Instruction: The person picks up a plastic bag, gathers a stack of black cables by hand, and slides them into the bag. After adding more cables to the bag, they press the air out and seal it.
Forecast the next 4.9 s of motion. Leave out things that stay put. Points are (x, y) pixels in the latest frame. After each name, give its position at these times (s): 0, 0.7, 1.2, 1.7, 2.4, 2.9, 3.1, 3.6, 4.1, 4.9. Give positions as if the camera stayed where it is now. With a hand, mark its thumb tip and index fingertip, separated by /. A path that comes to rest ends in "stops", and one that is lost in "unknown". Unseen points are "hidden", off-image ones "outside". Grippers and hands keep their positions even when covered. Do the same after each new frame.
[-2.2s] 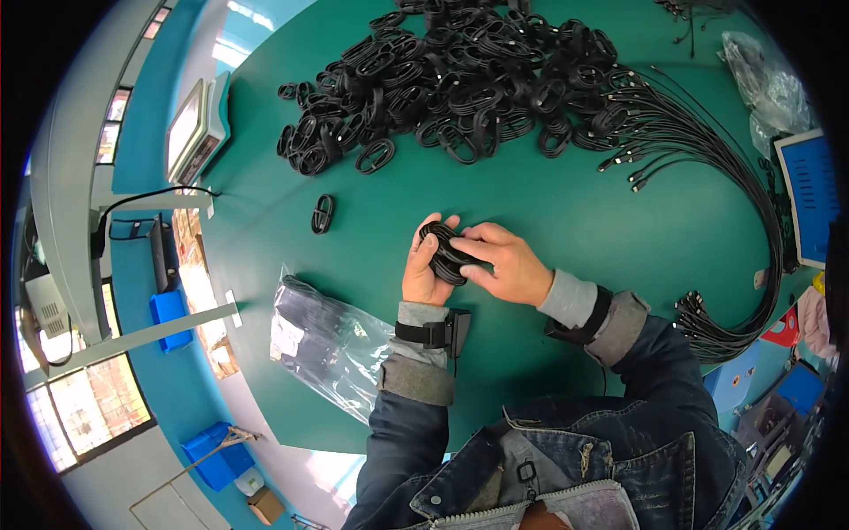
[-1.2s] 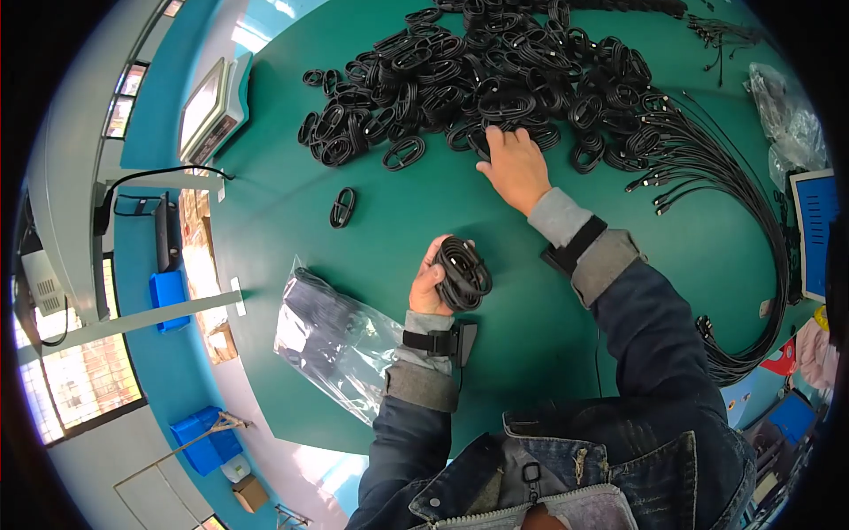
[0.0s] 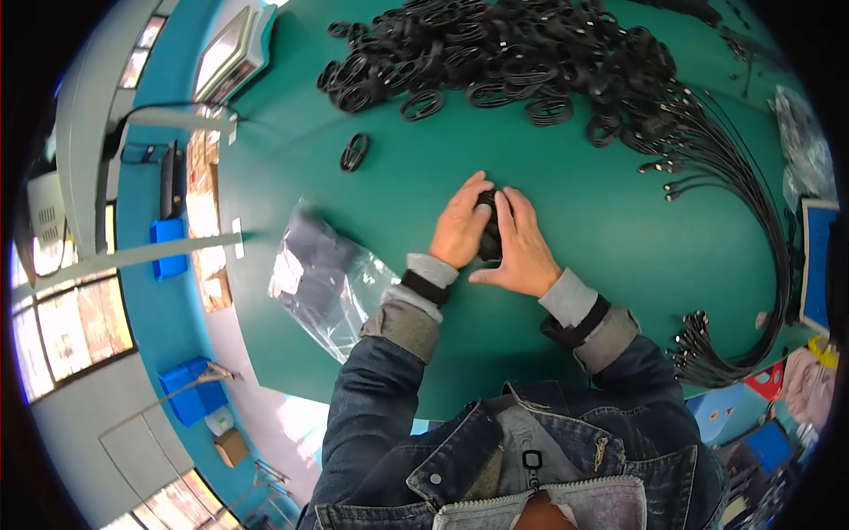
clear plastic zip bag: (329, 281) (354, 292) (335, 286) (339, 286) (364, 282) (364, 279) (368, 275) (372, 275) (372, 274) (355, 279)
stack of coiled black cables: (490, 225) (495, 236) (381, 372) (356, 298) (368, 297) (362, 297) (361, 295) (357, 289) (356, 281) (356, 281)
left hand: (486, 209)/(491, 181) (397, 363)/(370, 344) (357, 357)/(354, 350) (372, 356)/(370, 352) (404, 381)/(387, 368) (396, 368)/(399, 366) (393, 363)/(400, 367) (409, 368)/(414, 377) (405, 367)/(411, 377) (399, 365)/(404, 379)
right hand: (482, 260)/(503, 191) (504, 246)/(519, 202) (385, 372)/(380, 342) (369, 313)/(366, 280) (386, 299)/(389, 262) (386, 301)/(384, 265) (383, 297)/(382, 262) (373, 298)/(386, 258) (389, 295)/(402, 285) (413, 323)/(407, 310)

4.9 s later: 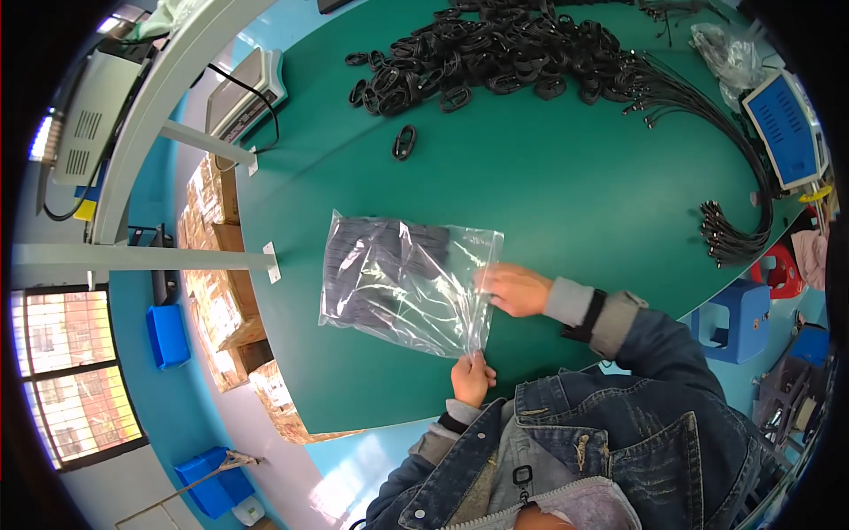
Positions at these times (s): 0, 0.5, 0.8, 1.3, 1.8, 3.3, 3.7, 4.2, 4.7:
coiled black cable: (405, 142) (406, 142) (418, 187) (448, 179) hidden hidden hidden hidden hidden
stack of coiled black cables: hidden hidden hidden hidden (479, 177) (503, 174) (547, 199) (538, 201) (546, 207)
left hand: (479, 351)/(488, 367) (475, 268)/(486, 283) (400, 184)/(410, 180) (414, 162)/(432, 157) (446, 152)/(471, 153) (476, 155)/(488, 143) (539, 178)/(531, 176) (518, 181)/(507, 185) (524, 188)/(515, 169)
right hand: (492, 288)/(484, 275) (411, 150)/(395, 137) (426, 199)/(429, 180) (460, 133)/(456, 124) (526, 80)/(523, 56) (526, 108)/(520, 84) (547, 195)/(544, 169) (544, 215)/(548, 174) (550, 236)/(541, 173)

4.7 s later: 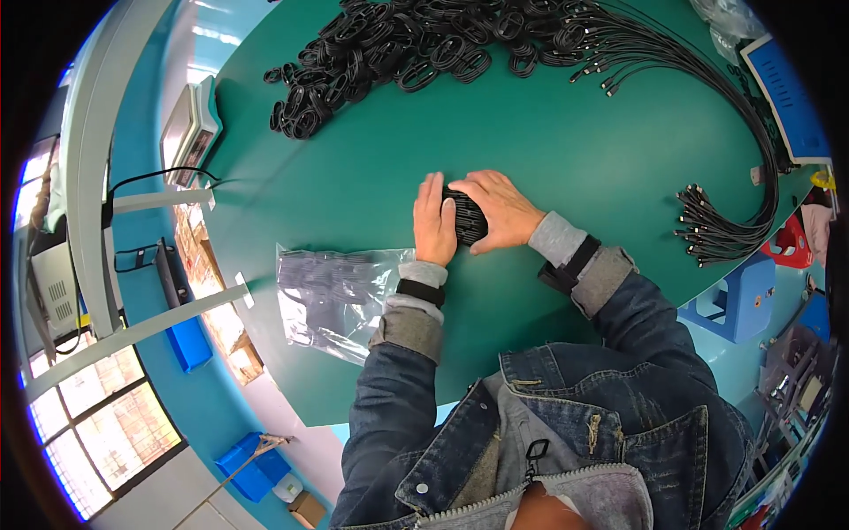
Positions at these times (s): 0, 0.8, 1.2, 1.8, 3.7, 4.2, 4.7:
stack of coiled black cables: (466, 216) (463, 212) (463, 213) (423, 333) hidden hidden hidden
left hand: (439, 198)/(428, 177) (450, 193)/(444, 176) (429, 351)/(394, 338) (405, 354)/(401, 356) (413, 334)/(410, 338) (511, 142)/(496, 121) (495, 118)/(510, 121)
right hand: (474, 247)/(454, 180) (466, 236)/(457, 182) (473, 238)/(472, 189) (443, 342)/(410, 304) (536, 122)/(527, 104) (557, 64)/(546, 28) (556, 77)/(553, 61)

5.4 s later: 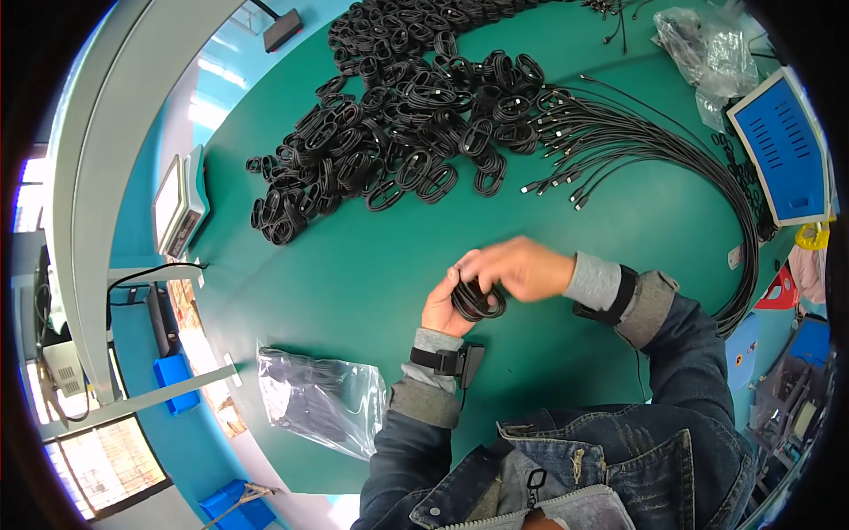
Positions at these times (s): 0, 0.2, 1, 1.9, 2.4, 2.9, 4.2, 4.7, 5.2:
stack of coiled black cables: (478, 298) (480, 291) (455, 289) (449, 296) (464, 295) (447, 322) (448, 328) (448, 335) (456, 333)
left hand: (440, 268)/(473, 254) (446, 273)/(476, 246) (429, 280)/(445, 253) (417, 284)/(431, 262) (444, 276)/(453, 269) (428, 311)/(430, 307) (417, 330)/(417, 319) (436, 339)/(415, 321) (451, 338)/(427, 312)
right hand: (496, 297)/(490, 295) (494, 171)/(496, 156) (481, 266)/(477, 238) (494, 180)/(476, 158) (461, 284)/(459, 255) (449, 327)/(441, 279) (464, 354)/(433, 297) (464, 360)/(435, 301) (443, 326)/(433, 290)

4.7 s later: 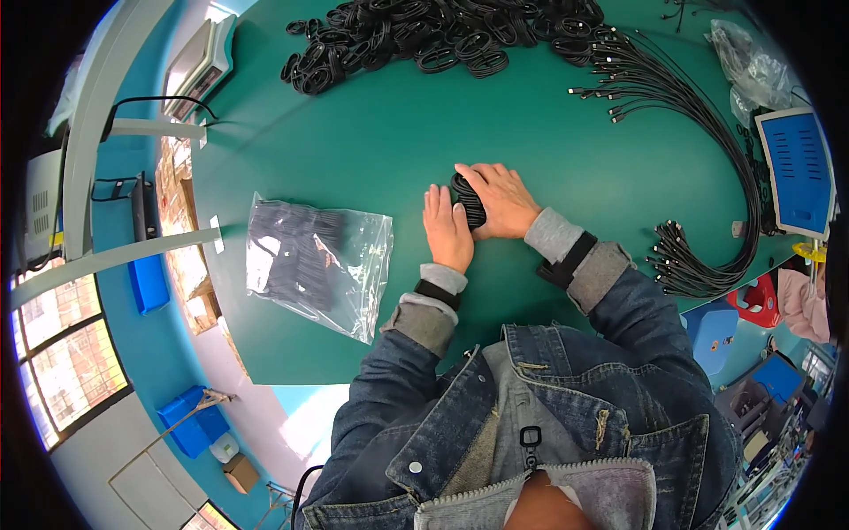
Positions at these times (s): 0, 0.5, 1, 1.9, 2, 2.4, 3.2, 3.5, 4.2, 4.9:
stack of coiled black cables: (468, 200) (475, 203) (472, 200) (475, 206) (473, 209) (472, 213) (472, 201) (475, 201) (478, 202) (402, 295)
left hand: (456, 201)/(439, 178) (470, 205)/(450, 176) (470, 207)/(464, 188) (468, 207)/(457, 196) (467, 205)/(447, 186) (465, 209)/(443, 181) (467, 207)/(454, 182) (469, 195)/(460, 167) (480, 202)/(464, 174) (362, 304)/(353, 296)
right hand: (478, 233)/(462, 164) (464, 192)/(458, 158) (456, 183)/(456, 160) (470, 194)/(458, 177) (465, 195)/(457, 181) (463, 196)/(457, 176) (486, 190)/(481, 167) (484, 192)/(482, 167) (478, 225)/(483, 174) (413, 322)/(399, 266)

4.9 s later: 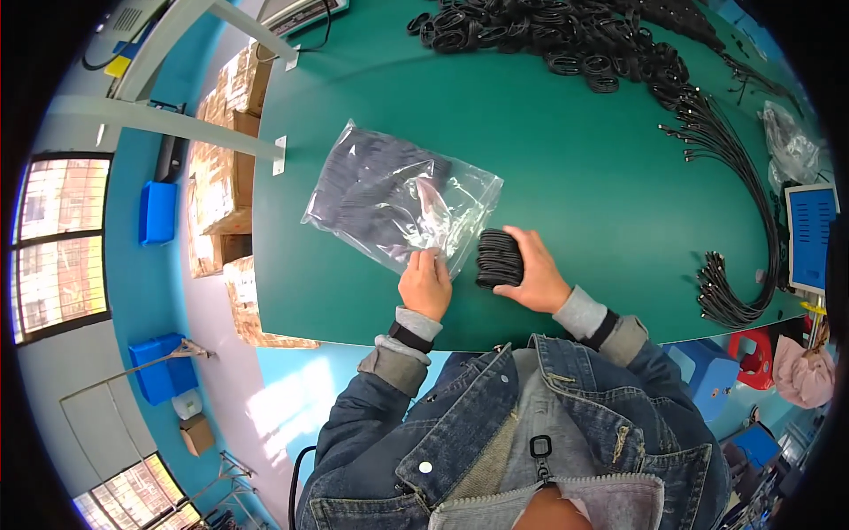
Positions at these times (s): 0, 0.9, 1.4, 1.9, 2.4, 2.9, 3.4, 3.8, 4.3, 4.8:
stack of coiled black cables: (499, 258) (471, 203) (467, 192) (469, 191) (465, 189) (465, 188) (469, 194) (472, 193) (456, 194) (456, 194)
left hand: (441, 263)/(435, 252) (434, 278)/(429, 289) (455, 283)/(460, 297) unknown
right hand: (499, 290)/(507, 228) (468, 237)/(498, 183) (472, 221)/(487, 194) (466, 233)/(468, 209) (465, 221)/(465, 200) (466, 225)/(456, 209) (466, 228)/(477, 219) (466, 236)/(472, 226) (493, 209)/(496, 203) (581, 118)/(588, 104)

